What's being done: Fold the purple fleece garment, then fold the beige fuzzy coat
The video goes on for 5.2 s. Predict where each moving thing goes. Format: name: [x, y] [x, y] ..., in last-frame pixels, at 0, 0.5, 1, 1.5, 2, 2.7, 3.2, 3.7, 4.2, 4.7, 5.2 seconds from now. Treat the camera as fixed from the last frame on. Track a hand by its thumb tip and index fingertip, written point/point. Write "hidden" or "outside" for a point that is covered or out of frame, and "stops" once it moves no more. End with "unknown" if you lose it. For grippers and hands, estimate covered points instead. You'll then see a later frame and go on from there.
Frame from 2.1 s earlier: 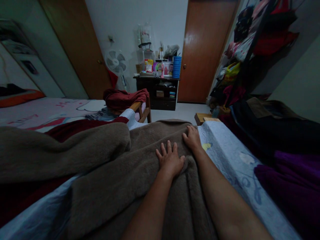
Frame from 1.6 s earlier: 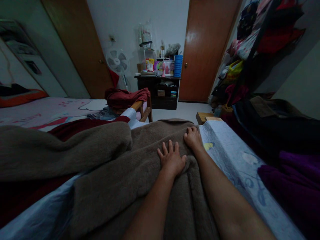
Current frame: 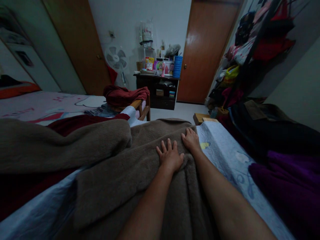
beige fuzzy coat: [148, 161] [148, 161] [147, 160] [150, 161] [150, 160] [150, 162] [151, 164] [151, 166] stops
right hand: [183, 134]/[186, 130] [188, 145]/[186, 141] [190, 147]/[187, 143] [186, 148]/[185, 141] stops

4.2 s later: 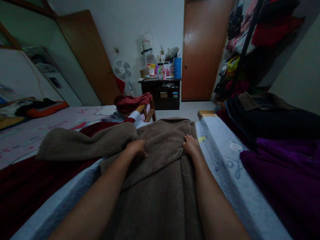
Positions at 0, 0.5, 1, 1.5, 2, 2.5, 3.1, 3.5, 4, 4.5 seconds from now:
left hand: [145, 157]/[146, 146] [140, 151]/[144, 138] [160, 170]/[164, 158] [162, 164]/[163, 165] [154, 166]/[157, 165] [142, 173]/[149, 167] [177, 153]/[176, 144] [176, 150]/[170, 143] [175, 148]/[174, 139] unknown

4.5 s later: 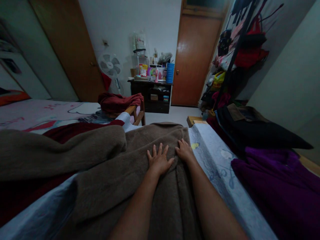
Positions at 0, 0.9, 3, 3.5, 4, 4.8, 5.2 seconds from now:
beige fuzzy coat: [143, 164] [144, 162] [144, 162] [145, 162] [144, 163] [143, 168] [143, 177]
right hand: [176, 147]/[178, 141] [175, 136]/[179, 131] [177, 136]/[175, 132] [177, 136]/[176, 133] [178, 137]/[177, 130] [184, 144]/[184, 139] [192, 175]/[192, 169]

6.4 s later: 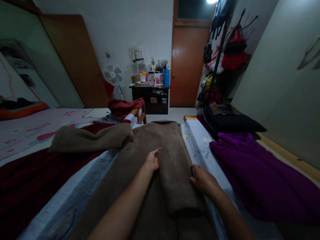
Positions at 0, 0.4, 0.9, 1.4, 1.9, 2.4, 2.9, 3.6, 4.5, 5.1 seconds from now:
beige fuzzy coat: [147, 157] [149, 151] [148, 148] stops
right hand: [191, 176]/[189, 166] [175, 135]/[174, 131] [174, 138]/[174, 134] [173, 140]/[174, 135] [172, 141]/[174, 136] [175, 133]/[177, 133] [176, 133]/[176, 133] [172, 127]/[173, 128] [171, 130]/[172, 127] [177, 129]/[176, 128]

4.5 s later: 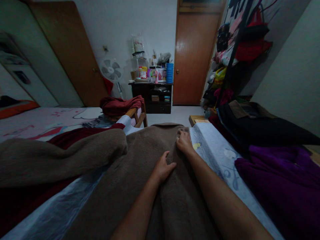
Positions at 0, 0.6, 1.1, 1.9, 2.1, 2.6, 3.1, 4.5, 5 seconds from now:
beige fuzzy coat: [146, 165] [146, 166] [147, 166] [147, 164] [147, 163] [147, 162] [147, 162] [145, 185] [141, 192]
right hand: [178, 138]/[178, 133] [186, 137]/[184, 135] [185, 138]/[182, 137] [180, 132]/[180, 133] [178, 131]/[178, 133] [179, 131]/[181, 130] [172, 137]/[176, 132] [213, 233]/[209, 207] outside/[215, 218]

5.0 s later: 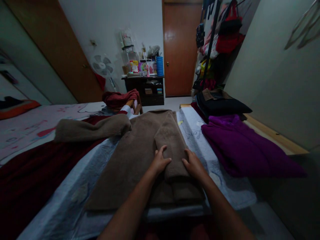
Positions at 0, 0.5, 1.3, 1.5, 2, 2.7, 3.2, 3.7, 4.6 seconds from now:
left hand: [169, 158]/[165, 146] [177, 170]/[176, 159] [175, 173]/[176, 161] [172, 174]/[174, 165] [165, 181]/[162, 163] [179, 187]/[165, 163] [177, 191]/[171, 168] [169, 184]/[174, 173] [175, 175]/[172, 161]
right hand: [184, 159]/[184, 150] [179, 164]/[178, 153] [179, 165]/[179, 154] [181, 164]/[179, 155] [180, 182]/[174, 166] [183, 175]/[176, 165] [184, 176]/[176, 168] [187, 169]/[179, 162] [176, 159]/[174, 150]

